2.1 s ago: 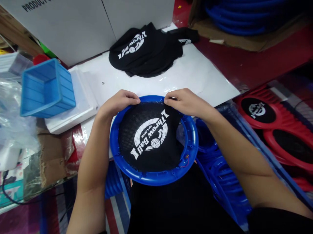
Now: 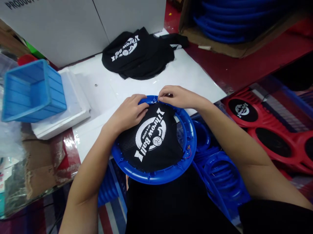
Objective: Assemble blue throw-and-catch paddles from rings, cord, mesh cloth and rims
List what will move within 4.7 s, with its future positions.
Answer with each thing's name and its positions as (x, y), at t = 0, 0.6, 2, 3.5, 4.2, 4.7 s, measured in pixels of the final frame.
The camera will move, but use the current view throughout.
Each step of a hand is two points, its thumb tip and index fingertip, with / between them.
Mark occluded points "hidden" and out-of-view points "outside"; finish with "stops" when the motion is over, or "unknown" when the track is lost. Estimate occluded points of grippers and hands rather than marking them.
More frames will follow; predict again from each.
blue ring with black Throw Ball mesh: (154, 139) (153, 142) (154, 144) (142, 136) (158, 147) (158, 148)
left hand: (146, 111)/(150, 108) (145, 110)/(143, 111) (142, 105)/(142, 107) (123, 108)/(112, 114) (149, 131)/(142, 120) (137, 126)/(136, 126)
right hand: (159, 100)/(159, 103) (162, 105)/(164, 107) (150, 104)/(148, 106) (166, 136)/(164, 118) (175, 123)/(165, 122) (169, 127)/(164, 120)

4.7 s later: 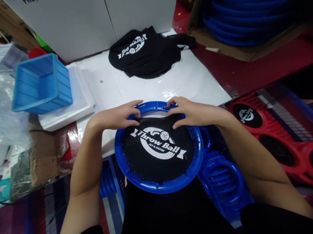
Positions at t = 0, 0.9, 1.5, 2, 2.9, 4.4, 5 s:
blue ring with black Throw Ball mesh: (159, 146) (154, 138) (157, 142) (158, 143) (156, 142) (158, 147) (157, 145)
left hand: (140, 124)/(138, 124) (143, 109)/(141, 110) (140, 105)/(140, 107) (141, 105)/(139, 107) (143, 105)/(139, 107) (152, 127)/(151, 116) (151, 112)/(149, 114)
right hand: (172, 127)/(167, 120) (172, 111)/(174, 112) (169, 107)/(172, 108) (169, 106)/(170, 107) (169, 105)/(170, 106) (164, 116)/(154, 117) (161, 112)/(162, 112)

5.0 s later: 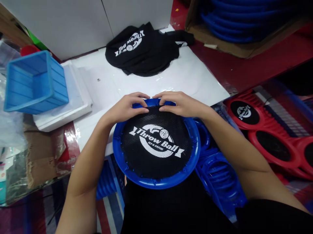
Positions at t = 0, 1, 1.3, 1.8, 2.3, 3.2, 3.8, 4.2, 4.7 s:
blue ring with black Throw Ball mesh: (156, 143) (156, 140) (156, 140) (156, 141) (156, 139) (155, 138) (153, 129) (160, 140) (159, 142)
left hand: (149, 110)/(147, 112) (149, 101)/(146, 103) (149, 100)/(143, 104) (151, 102)/(151, 103) (155, 105)/(155, 106) (149, 103)/(150, 104) (142, 103)/(143, 99) (149, 122)/(150, 110) (147, 107)/(144, 108)
right hand: (160, 110)/(161, 110) (159, 102)/(160, 104) (160, 102)/(161, 103) (160, 103)/(156, 101) (156, 107)/(156, 107) (161, 100)/(157, 102) (174, 119)/(168, 109) (175, 119)/(157, 106) (163, 104)/(163, 108)

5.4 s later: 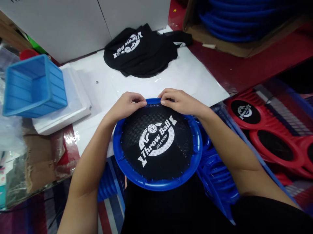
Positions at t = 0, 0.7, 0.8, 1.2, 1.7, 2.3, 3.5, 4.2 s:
blue ring with black Throw Ball mesh: (157, 144) (157, 142) (157, 142) (157, 142) (155, 142) (156, 144) (149, 130) (137, 46)
left hand: (147, 103)/(146, 106) (146, 104)/(148, 105) (150, 105)/(151, 105) (151, 103)/(150, 106) (150, 104)/(150, 106) (151, 111)/(149, 110) (157, 135)/(164, 111) (96, 71)/(63, 50)
right hand: (161, 102)/(162, 106) (160, 103)/(160, 106) (160, 102)/(159, 105) (154, 104)/(155, 105) (153, 102)/(153, 103) (167, 115)/(158, 106) (166, 110)/(162, 92) (172, 49)/(198, 2)

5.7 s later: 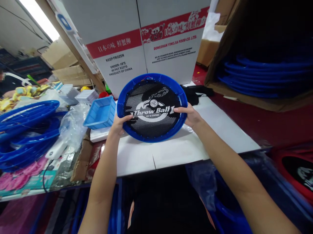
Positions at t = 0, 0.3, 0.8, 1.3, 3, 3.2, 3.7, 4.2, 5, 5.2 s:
blue ring with black Throw Ball mesh: (152, 108) (153, 106) (152, 107) (153, 109) hidden (171, 129) (147, 112) (140, 117) (147, 124) (146, 123)
smooth blue plastic rim: hidden hidden hidden hidden (171, 124) (169, 128) (150, 108) (145, 102) (149, 118) (147, 119)
left hand: (134, 116)/(130, 107) (134, 116)/(129, 107) (137, 113)/(124, 103) (137, 114)/(128, 107) unknown
right hand: (173, 111)/(171, 100) (175, 110)/(172, 100) (167, 107)/(176, 92) (176, 101)/(177, 91) (202, 130)/(204, 126) (188, 150)/(185, 139) (161, 130)/(155, 116) (164, 119)/(159, 107) (164, 140)/(155, 122) (161, 141)/(152, 122)

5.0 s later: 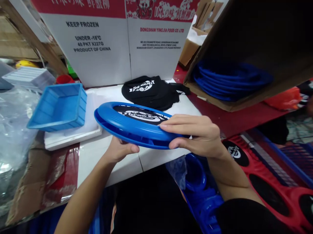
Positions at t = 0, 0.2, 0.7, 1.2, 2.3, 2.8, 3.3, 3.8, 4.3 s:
blue ring with black Throw Ball mesh: (141, 128) (141, 128) (143, 129) (148, 128) (134, 97) (135, 94) (130, 91) (143, 98) (145, 107)
smooth blue plastic rim: (143, 121) (142, 122) (144, 124) (149, 123) (134, 96) (135, 93) (130, 91) (142, 97) (146, 106)
left hand: (139, 148)/(143, 119) (136, 147)/(141, 118) (135, 144)/(138, 119) (136, 144)/(138, 128) (123, 117)/(115, 117) (126, 115)/(119, 115) (126, 115)/(116, 113) (126, 123)/(129, 110) (116, 125)/(129, 116)
right hand: (166, 150)/(158, 129) (165, 152)/(157, 130) (169, 155)/(161, 133) (174, 157)/(164, 135) (130, 134)/(124, 127) (130, 128)/(123, 124) (130, 127)/(121, 124) (153, 105)/(154, 90) (159, 119)/(153, 108)

